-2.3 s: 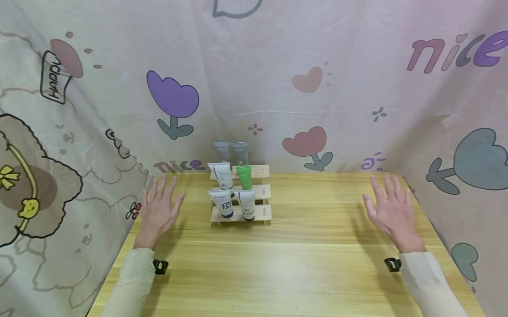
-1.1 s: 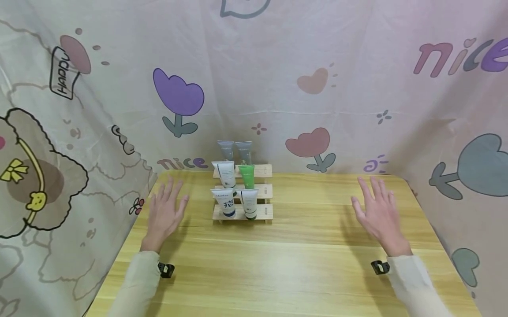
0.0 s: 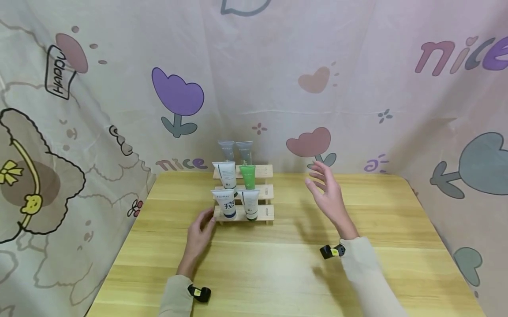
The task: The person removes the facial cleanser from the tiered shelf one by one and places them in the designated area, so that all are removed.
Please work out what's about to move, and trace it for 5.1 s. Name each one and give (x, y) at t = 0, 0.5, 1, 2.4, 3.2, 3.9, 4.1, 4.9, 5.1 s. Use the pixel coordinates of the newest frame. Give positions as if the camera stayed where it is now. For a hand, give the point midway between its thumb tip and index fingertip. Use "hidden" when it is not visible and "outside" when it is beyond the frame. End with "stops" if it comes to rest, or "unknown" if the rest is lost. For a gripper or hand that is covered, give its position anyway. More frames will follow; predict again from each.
gray cleanser tube with white cap: (245, 153) (245, 153) (245, 153) (249, 152) (284, 156) (294, 183) (291, 186) stops
right hand: (306, 171) (284, 157) (262, 146) (245, 151) (284, 149) (292, 174) (290, 176) stops

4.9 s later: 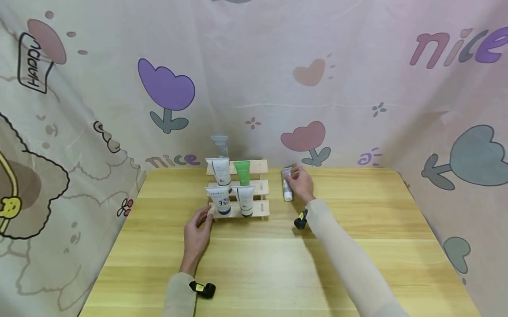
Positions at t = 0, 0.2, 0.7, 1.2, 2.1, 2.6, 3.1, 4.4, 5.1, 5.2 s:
gray cleanser tube with white cap: (221, 148) (221, 148) (221, 148) (221, 148) (221, 148) (218, 148) (220, 145) (304, 161) (318, 181) (318, 182)
right hand: (284, 174) (285, 176) (286, 164) (275, 149) (233, 136) (215, 145) (220, 143) (306, 149) (320, 168) (320, 169)

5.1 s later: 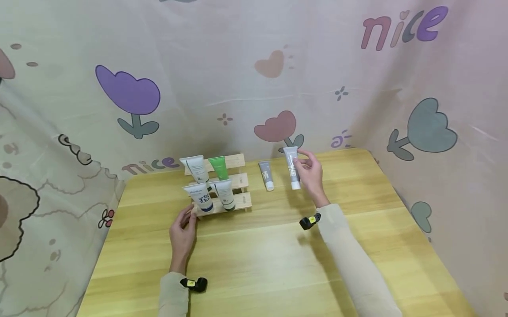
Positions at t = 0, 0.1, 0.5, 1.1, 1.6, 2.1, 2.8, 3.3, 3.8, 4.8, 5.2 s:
gray cleanser tube with white cap: (293, 168) (293, 169) (292, 170) (284, 171) stops
right hand: (293, 155) (293, 156) (292, 158) (283, 160) (278, 163) (281, 163) (260, 157) (239, 164) (223, 168) (216, 172) (223, 166)

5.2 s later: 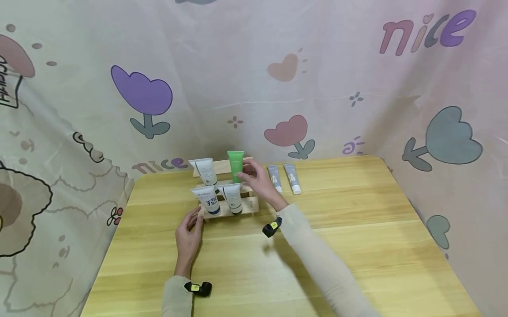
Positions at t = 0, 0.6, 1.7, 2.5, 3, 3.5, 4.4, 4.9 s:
bright green cleanser tube: (237, 167) (258, 163) (303, 178) (317, 174) (312, 175) stops
right hand: (232, 169) (255, 161) (304, 173) (317, 169) (311, 169) (311, 170) (304, 160) (269, 154)

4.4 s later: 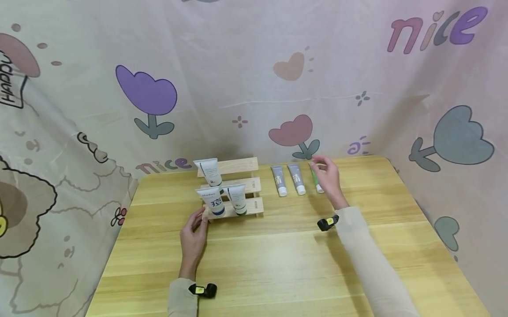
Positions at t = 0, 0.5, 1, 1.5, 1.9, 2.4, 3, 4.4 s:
large white cleanser tube with dark green cap: (210, 173) (210, 173) (210, 173) (210, 173) (211, 173) (210, 173) (219, 165) (266, 173)
right hand: (309, 160) (275, 154) (230, 155) (211, 160) (207, 169) (207, 172) (214, 159) (265, 158)

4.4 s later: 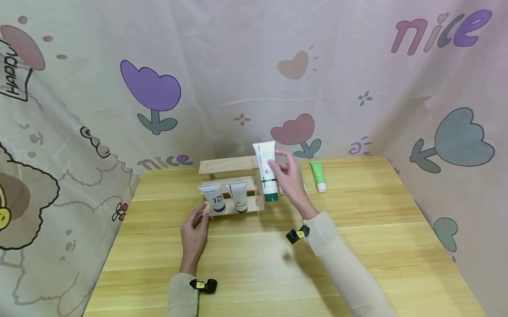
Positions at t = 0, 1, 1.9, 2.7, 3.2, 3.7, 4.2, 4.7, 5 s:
large white cleanser tube with dark green cap: (268, 171) (290, 205) (286, 223) stops
right hand: (267, 156) (289, 193) (281, 213) (285, 213) (285, 214) (288, 213) (274, 202) (249, 199) (240, 199)

